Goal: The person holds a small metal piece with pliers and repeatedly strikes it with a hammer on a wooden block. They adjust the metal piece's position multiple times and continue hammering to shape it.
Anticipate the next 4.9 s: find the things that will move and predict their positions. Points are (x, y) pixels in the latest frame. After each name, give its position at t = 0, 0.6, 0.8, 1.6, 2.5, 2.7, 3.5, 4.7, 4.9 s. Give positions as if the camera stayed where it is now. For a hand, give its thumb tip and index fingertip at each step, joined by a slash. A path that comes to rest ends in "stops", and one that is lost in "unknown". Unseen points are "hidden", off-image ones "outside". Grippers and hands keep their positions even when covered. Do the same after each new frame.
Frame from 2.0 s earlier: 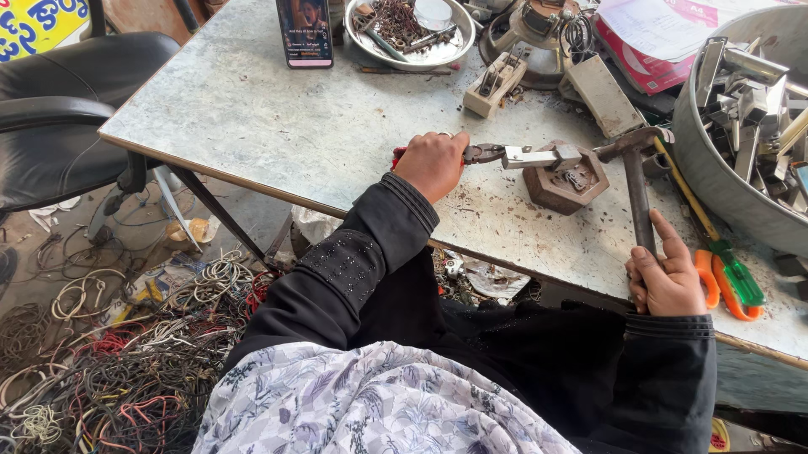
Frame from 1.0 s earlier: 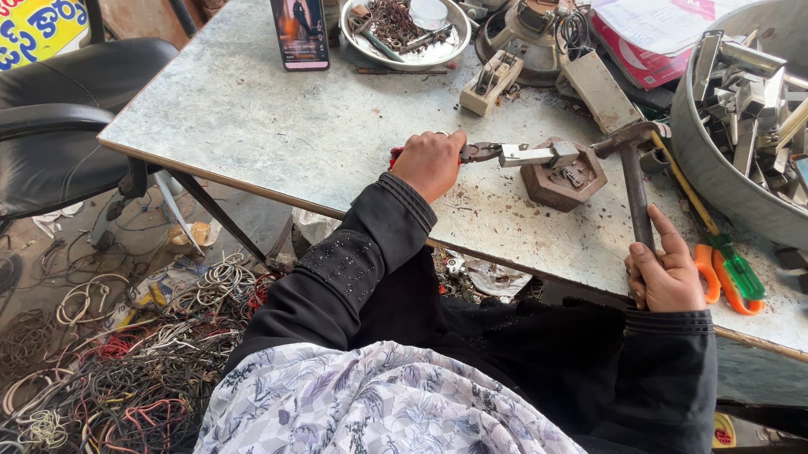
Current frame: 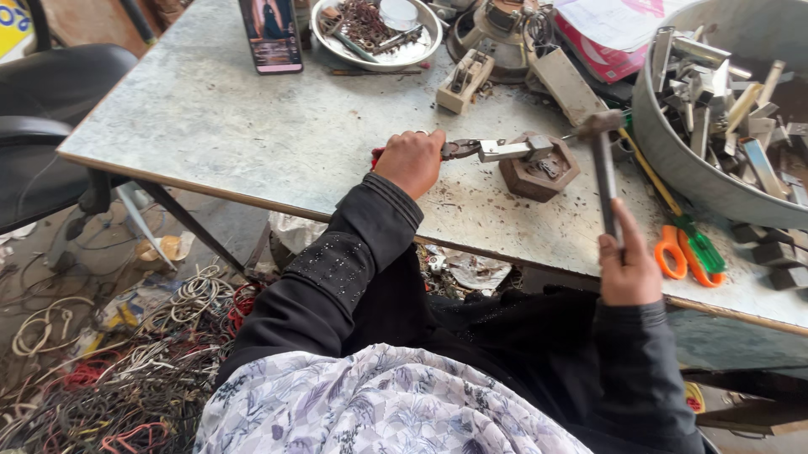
claw hammer: (606, 174) (481, 221) (539, 181) (559, 167) (654, 156) (642, 160) (596, 175) (629, 148) (600, 156)
right hand: (603, 239)/(621, 202) (553, 284)/(527, 257) (570, 251)/(562, 210) (571, 245)/(553, 206) (641, 256)/(674, 193) (714, 254)/(779, 191) (623, 237)/(641, 194) (601, 212)/(609, 205) (593, 219)/(595, 207)

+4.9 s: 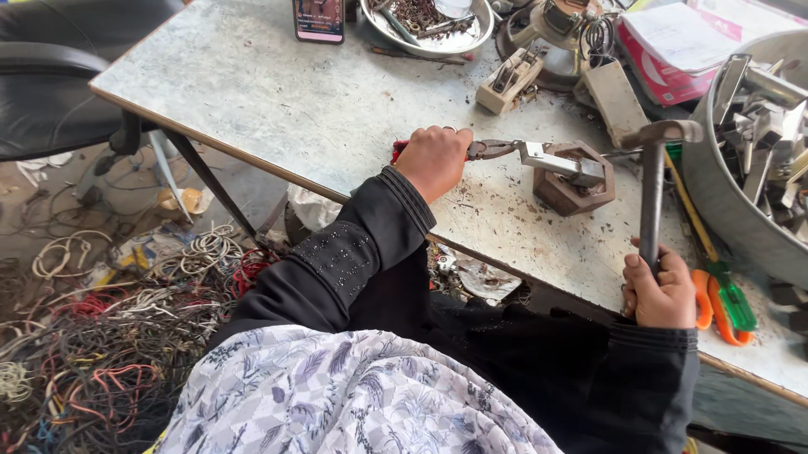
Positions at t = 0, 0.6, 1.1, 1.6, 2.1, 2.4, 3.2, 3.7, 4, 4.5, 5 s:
claw hammer: (653, 189) (646, 192) (643, 192) (644, 191) (646, 195) (648, 196) (637, 210) (638, 223) (655, 249) (651, 251) (647, 253)
silver metal bracket with block end: (561, 164) (561, 163) (562, 162) (564, 162) (565, 166) (567, 168) (562, 164) (566, 163) (567, 169) (573, 166) (566, 181)
left hand: (457, 148)/(456, 146) (460, 148)/(458, 147) (461, 147)/(458, 147) (461, 148)/(459, 147) (463, 150)/(460, 150) (463, 151)/(461, 152) (462, 150)/(462, 152) (467, 150)/(465, 149) (494, 173)/(467, 151) (483, 171)/(471, 151) (491, 156)/(485, 137)
right hand: (632, 255)/(636, 242) (631, 257)/(634, 243) (631, 255)/(631, 243) (633, 254)/(632, 243) (635, 257)/(636, 245) (635, 258)/(636, 246) (629, 286)/(655, 242) (626, 290)/(656, 252) (631, 306)/(667, 272) (626, 313)/(662, 280) (625, 315)/(661, 281)

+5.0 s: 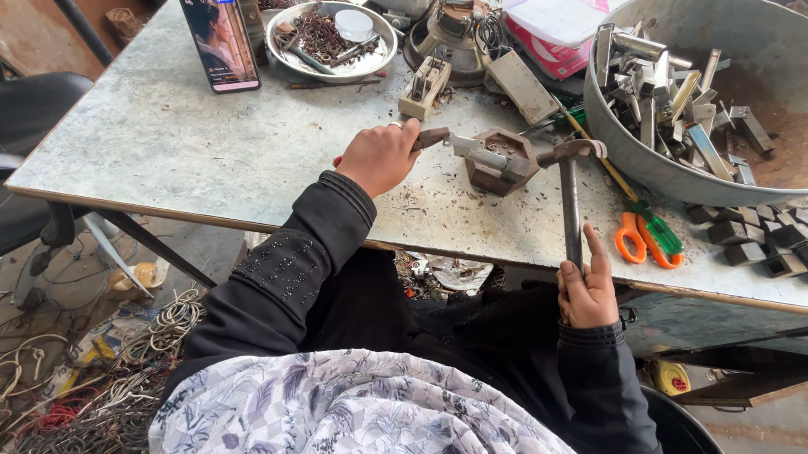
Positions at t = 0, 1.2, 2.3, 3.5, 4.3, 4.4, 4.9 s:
claw hammer: (571, 204) (550, 202) (535, 203) (524, 176) stops
silver metal bracket with block end: (489, 158) (492, 159) (494, 129) (494, 129) (491, 126) (490, 131) (494, 125)
left hand: (417, 150)/(407, 135) (408, 139)/(414, 128) (413, 159)/(408, 148) (412, 154)/(405, 142) (400, 149)/(402, 137) stops
right hand: (567, 264)/(589, 226) (558, 273)/(581, 239) (553, 271)/(566, 234) (604, 239)/(619, 212) (525, 144)/(511, 108) (517, 147)/(514, 114) (508, 143)/(515, 114)

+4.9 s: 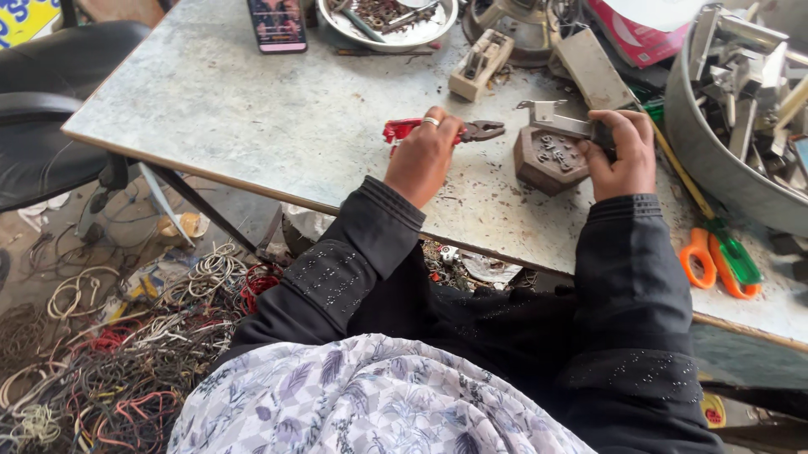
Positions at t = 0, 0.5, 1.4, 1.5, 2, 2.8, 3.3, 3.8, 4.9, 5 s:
claw hammer: (616, 207) (616, 207) (616, 207) (616, 207) (616, 207) (616, 207) (616, 207) (616, 207) (693, 185) (602, 193)
silver metal bracket with block end: (568, 125) (560, 135) (550, 143) stops
right hand: (582, 146)/(595, 113) (575, 153)/(585, 124) (564, 158)/(560, 133) (565, 158)/(559, 134) (566, 159)/(559, 136) (565, 160)/(560, 135) (540, 156)/(573, 100) (564, 193)/(614, 137) (632, 243)/(687, 200) (604, 246)/(632, 200)

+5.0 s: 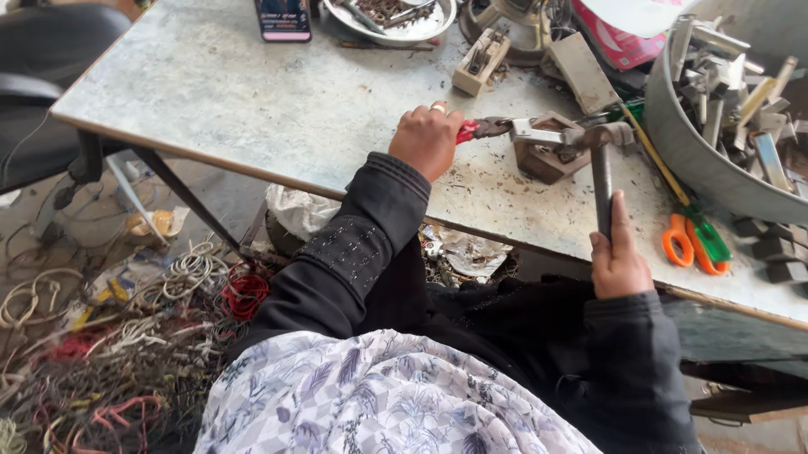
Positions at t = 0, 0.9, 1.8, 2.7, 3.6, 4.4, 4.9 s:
claw hammer: (602, 183) hidden (626, 210) hidden (646, 156) (661, 156) (650, 163)
left hand: (448, 130)/(449, 125) (446, 131)/(448, 128) (447, 123)/(450, 118) (446, 116)/(457, 107) (446, 118)/(451, 109) (451, 138)/(441, 126) (466, 145)/(442, 141)
right hand: (595, 237)/(621, 194) (711, 270)/(770, 216) (613, 284)/(643, 232) (667, 248)/(715, 207) (634, 228)/(677, 191) (627, 223)/(633, 209) (620, 232)/(626, 215)

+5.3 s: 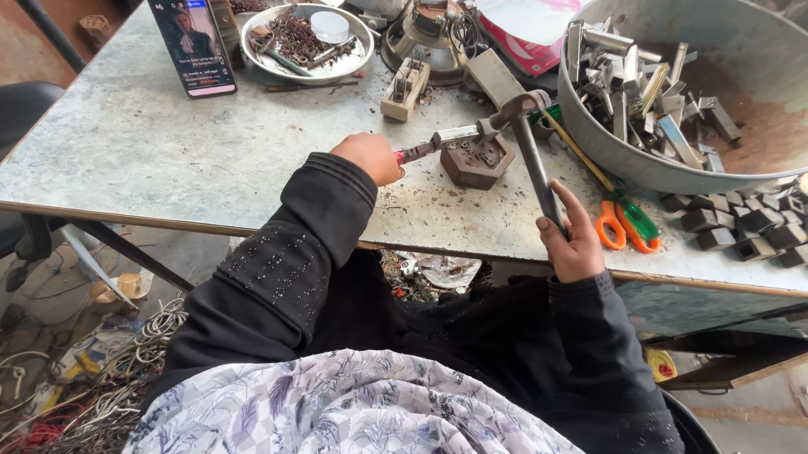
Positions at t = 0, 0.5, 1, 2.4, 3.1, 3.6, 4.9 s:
claw hammer: (532, 160) (519, 158) (553, 159) (441, 242) (566, 177) (554, 183) (533, 177)
red-handled pliers: (394, 159) (395, 160) (399, 162) (389, 172) (388, 178) (388, 175) (389, 169)
silver metal bracket with block end: (465, 132) (461, 137) (465, 141) (468, 157) (462, 139) (463, 127) (454, 165)
left hand: (398, 175)/(378, 166) (398, 161)/(385, 162) (404, 161)/(389, 167) (373, 175)/(374, 176) (376, 179)/(376, 176) (381, 174)/(381, 169) (390, 179)/(390, 160)
right hand: (541, 224)/(557, 188) (571, 203)/(596, 168) (546, 208)/(570, 168) (515, 284)/(481, 257) (575, 234)/(582, 198) (571, 219)/(578, 194) (454, 187)/(465, 161)

